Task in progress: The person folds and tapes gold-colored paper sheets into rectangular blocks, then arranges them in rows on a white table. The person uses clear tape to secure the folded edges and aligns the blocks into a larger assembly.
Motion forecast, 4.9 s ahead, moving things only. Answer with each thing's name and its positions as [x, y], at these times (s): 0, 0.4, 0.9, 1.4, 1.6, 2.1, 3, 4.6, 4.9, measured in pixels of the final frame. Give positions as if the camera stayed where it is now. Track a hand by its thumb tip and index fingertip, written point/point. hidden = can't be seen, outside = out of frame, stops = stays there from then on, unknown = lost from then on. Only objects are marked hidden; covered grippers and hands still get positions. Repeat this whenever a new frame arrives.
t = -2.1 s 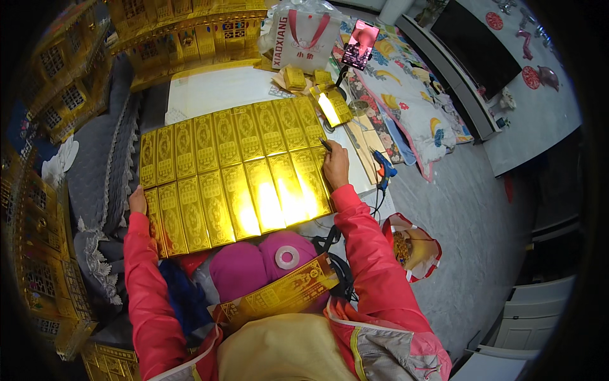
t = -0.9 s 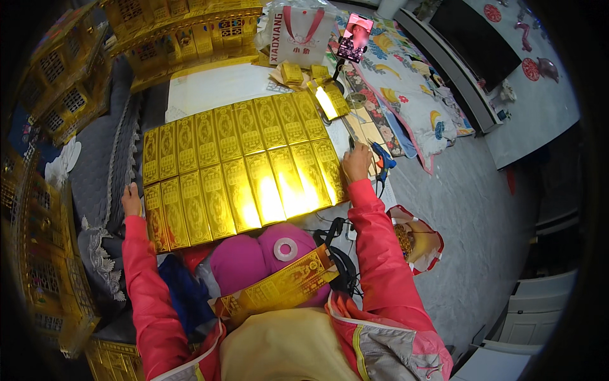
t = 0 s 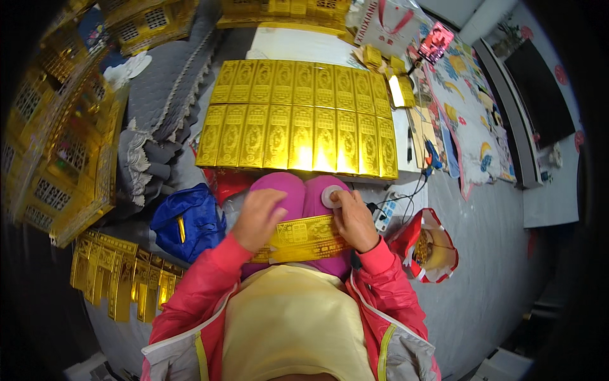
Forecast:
clear tape roll: [332, 196] [365, 196] [382, 203] [378, 206] [354, 184] [283, 88] [288, 92] [254, 116] [251, 124]
loose gold paper sheet: [298, 239] [314, 250] [207, 227] [188, 229] stops
left hand: [281, 212]/[280, 195] [293, 249]/[293, 237] [201, 236]/[197, 233] [230, 221]/[229, 206] outside outside/[393, 360] [428, 160]/[422, 178] [220, 104]/[230, 103] [229, 113]/[234, 112]
right hand: [338, 211]/[336, 198] [363, 213]/[372, 202] [381, 219]/[394, 213] [376, 215]/[384, 208] [351, 195]/[359, 189] [282, 94]/[295, 88] [288, 93]/[299, 89] [249, 100]/[248, 102] [242, 110]/[241, 111]

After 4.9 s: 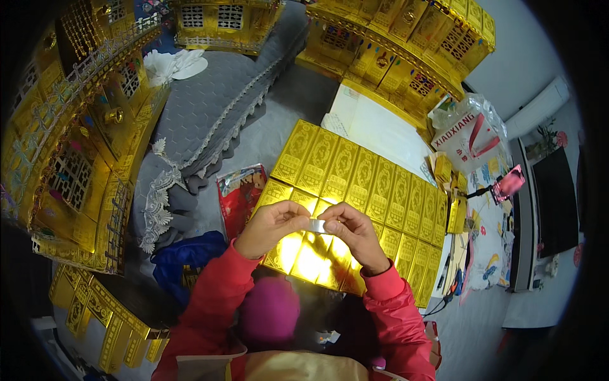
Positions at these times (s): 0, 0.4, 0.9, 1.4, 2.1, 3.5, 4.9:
clear tape roll: [317, 226] [311, 196] [305, 173] [301, 179] hidden hidden [380, 232]
left hand: [305, 219]/[309, 216] [276, 191]/[273, 190] [279, 193]/[272, 168] [278, 187]/[277, 169] [277, 187]/[275, 171] [266, 178]/[272, 169] [339, 156]/[342, 139]
right hand: [325, 226]/[320, 221] [302, 196]/[309, 190] [296, 163]/[299, 168] [292, 171]/[294, 173] [281, 179]/[289, 182] [278, 176]/[287, 176] [388, 235]/[382, 221]

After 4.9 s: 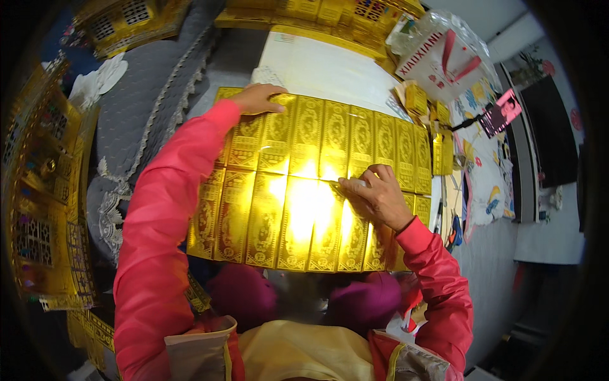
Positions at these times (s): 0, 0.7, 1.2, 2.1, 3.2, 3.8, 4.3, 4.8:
large gold paper block panel: [309, 179] [318, 180] [318, 180] [328, 179] [315, 179] [305, 176] [308, 176] [318, 178]
clear tape roll: [350, 188] [344, 190] [344, 186] [326, 163] [301, 171] [300, 174] [391, 192] [408, 200]
left hand: [283, 111]/[284, 91] [280, 110]/[283, 92] [280, 111]/[282, 88] [339, 149]/[326, 120] [358, 126]/[352, 107] [356, 128]/[352, 108] [354, 129]/[349, 106] [353, 128]/[357, 107]
right hand: [355, 194]/[343, 179] [353, 196]/[341, 184] [350, 195]/[349, 191] [335, 185]/[330, 174] [398, 206]/[411, 193] [314, 188]/[320, 162] [411, 204]/[398, 193] [426, 210]/[413, 195]

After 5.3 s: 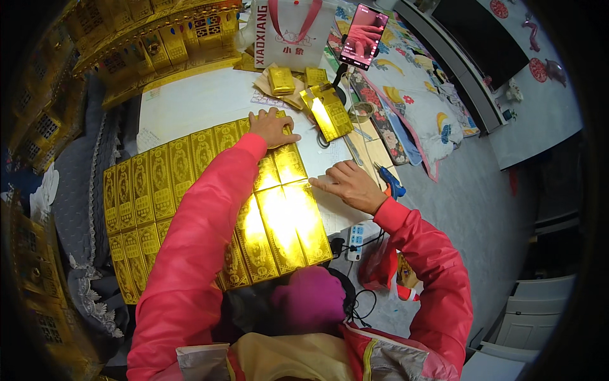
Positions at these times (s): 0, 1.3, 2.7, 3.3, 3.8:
large gold paper block panel: [217, 206] [211, 206] [211, 206] [202, 207] [192, 190]
left hand: [299, 142]/[288, 129] [293, 142]/[286, 113] [304, 165]/[291, 142] [164, 214]/[136, 201] [121, 224]/[112, 227]
right hand: [337, 185]/[311, 178] [328, 187]/[309, 175] [325, 185]/[330, 166] [300, 201]/[309, 178] [317, 192]/[307, 181]

